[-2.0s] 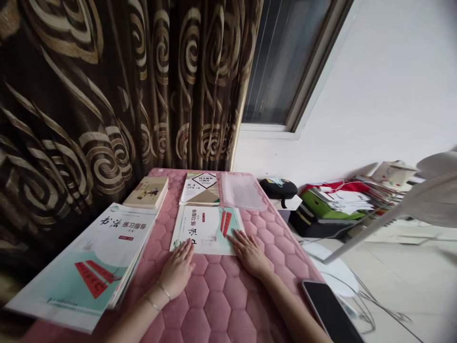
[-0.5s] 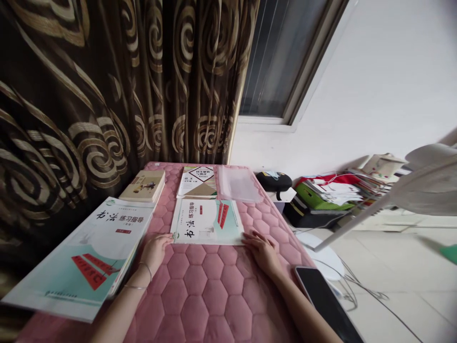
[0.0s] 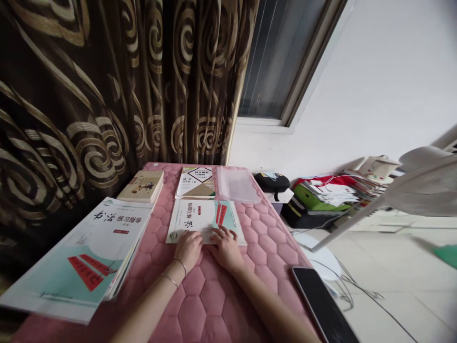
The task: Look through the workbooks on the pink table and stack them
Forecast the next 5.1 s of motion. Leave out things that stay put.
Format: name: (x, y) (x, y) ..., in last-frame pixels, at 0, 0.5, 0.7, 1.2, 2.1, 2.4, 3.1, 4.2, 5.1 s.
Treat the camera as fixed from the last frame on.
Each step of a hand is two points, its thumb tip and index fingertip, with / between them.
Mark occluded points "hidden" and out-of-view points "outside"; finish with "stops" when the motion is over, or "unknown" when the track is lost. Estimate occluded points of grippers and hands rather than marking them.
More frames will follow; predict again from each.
white and teal calligraphy workbook: (206, 220) (206, 220) (205, 220) (206, 221) (205, 220) (205, 221) (205, 230) (207, 237) (206, 236)
left hand: (199, 242)/(204, 243) (173, 241)/(177, 243) (167, 240)/(172, 242) (172, 241)/(177, 244) (166, 240)/(174, 241) (163, 242)/(173, 241) (214, 258)/(216, 260) (179, 227)/(180, 220) (195, 233)/(193, 220)
right hand: (210, 244)/(210, 241) (242, 242)/(239, 241) (246, 242)/(241, 241) (240, 244)/(237, 241) (244, 242)/(239, 242) (246, 242)/(239, 242) (219, 226)/(215, 229) (232, 227)/(232, 232) (218, 232)/(221, 220)

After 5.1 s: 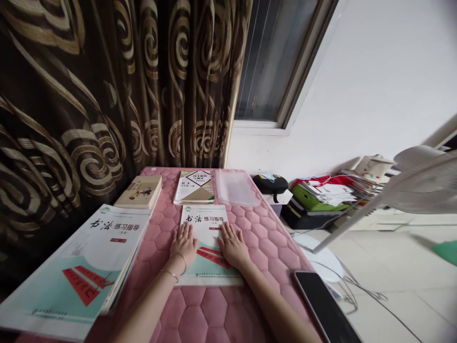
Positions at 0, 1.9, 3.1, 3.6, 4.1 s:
white and teal calligraphy workbook: (206, 242) (209, 230) (210, 204) (176, 209) (104, 263)
left hand: (195, 239)/(192, 225) (188, 218)/(185, 216) (183, 203)/(183, 204) unknown
right hand: (218, 237)/(221, 225) (230, 214)/(236, 223) (237, 202)/(243, 211) (204, 196)/(212, 207) (124, 244)/(134, 254)

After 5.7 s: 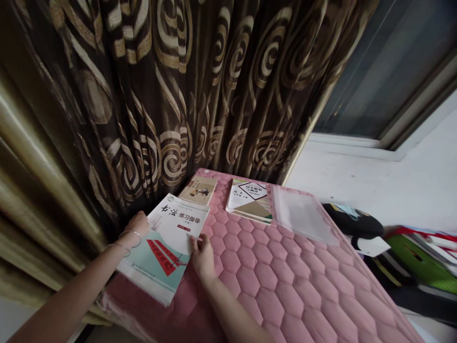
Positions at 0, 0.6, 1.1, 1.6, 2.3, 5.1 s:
white and teal calligraphy workbook: (167, 241) (165, 232) stops
clear plastic book cover: (303, 213) (303, 213) (303, 213) (304, 209) (312, 257) (265, 289)
left hand: (145, 220)/(146, 220) (206, 235)/(212, 224) (242, 247)/(239, 233) (242, 247)/(240, 235) (243, 246)/(241, 235) (209, 240)/(208, 233)
right hand: (192, 235)/(195, 235) (218, 248)/(213, 249) (316, 251)/(307, 252) (290, 221)/(287, 221) (308, 282)/(293, 272) (349, 291)/(345, 294)

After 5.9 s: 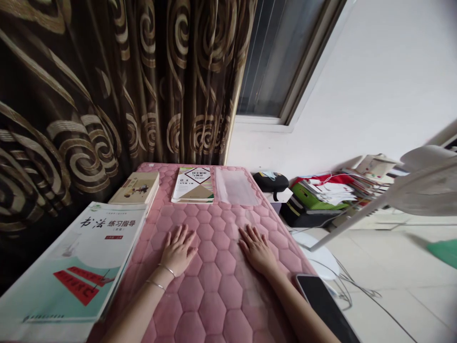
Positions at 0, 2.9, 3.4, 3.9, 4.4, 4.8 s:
clear plastic book cover: (208, 262) (192, 249) stops
white and tan Chinese workbook: (193, 184) (193, 232) (242, 252) (244, 254) (240, 251) (242, 251)
left hand: (193, 248)/(195, 232) (174, 232)/(174, 223) (210, 247)/(209, 251) (213, 248)/(213, 246) (211, 247)/(211, 236) (211, 246)/(210, 235)

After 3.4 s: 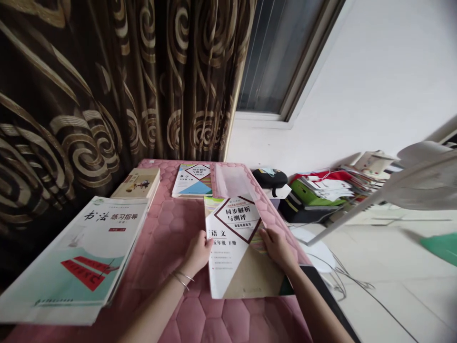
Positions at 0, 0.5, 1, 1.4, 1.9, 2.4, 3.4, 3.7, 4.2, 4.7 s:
left hand: (210, 238)/(209, 242) (213, 240)/(213, 239) (211, 239)/(211, 229) (211, 238)/(210, 228) (210, 240)/(210, 231) (211, 241)/(210, 231) (205, 244)/(210, 232) (215, 245)/(213, 229) stops

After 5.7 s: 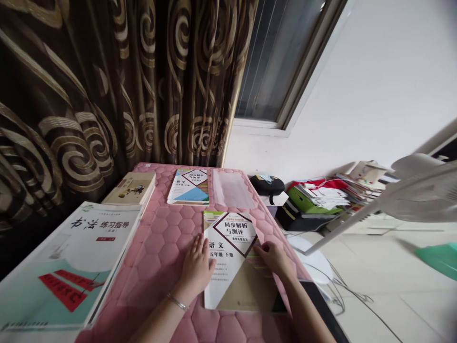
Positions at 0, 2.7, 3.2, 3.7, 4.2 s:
white and tan Chinese workbook: (237, 258) (207, 266) (204, 268) stops
left hand: (210, 258)/(207, 240) (217, 242)/(218, 227) (206, 249)/(205, 232) (196, 258)/(196, 240) (173, 265)/(172, 247)

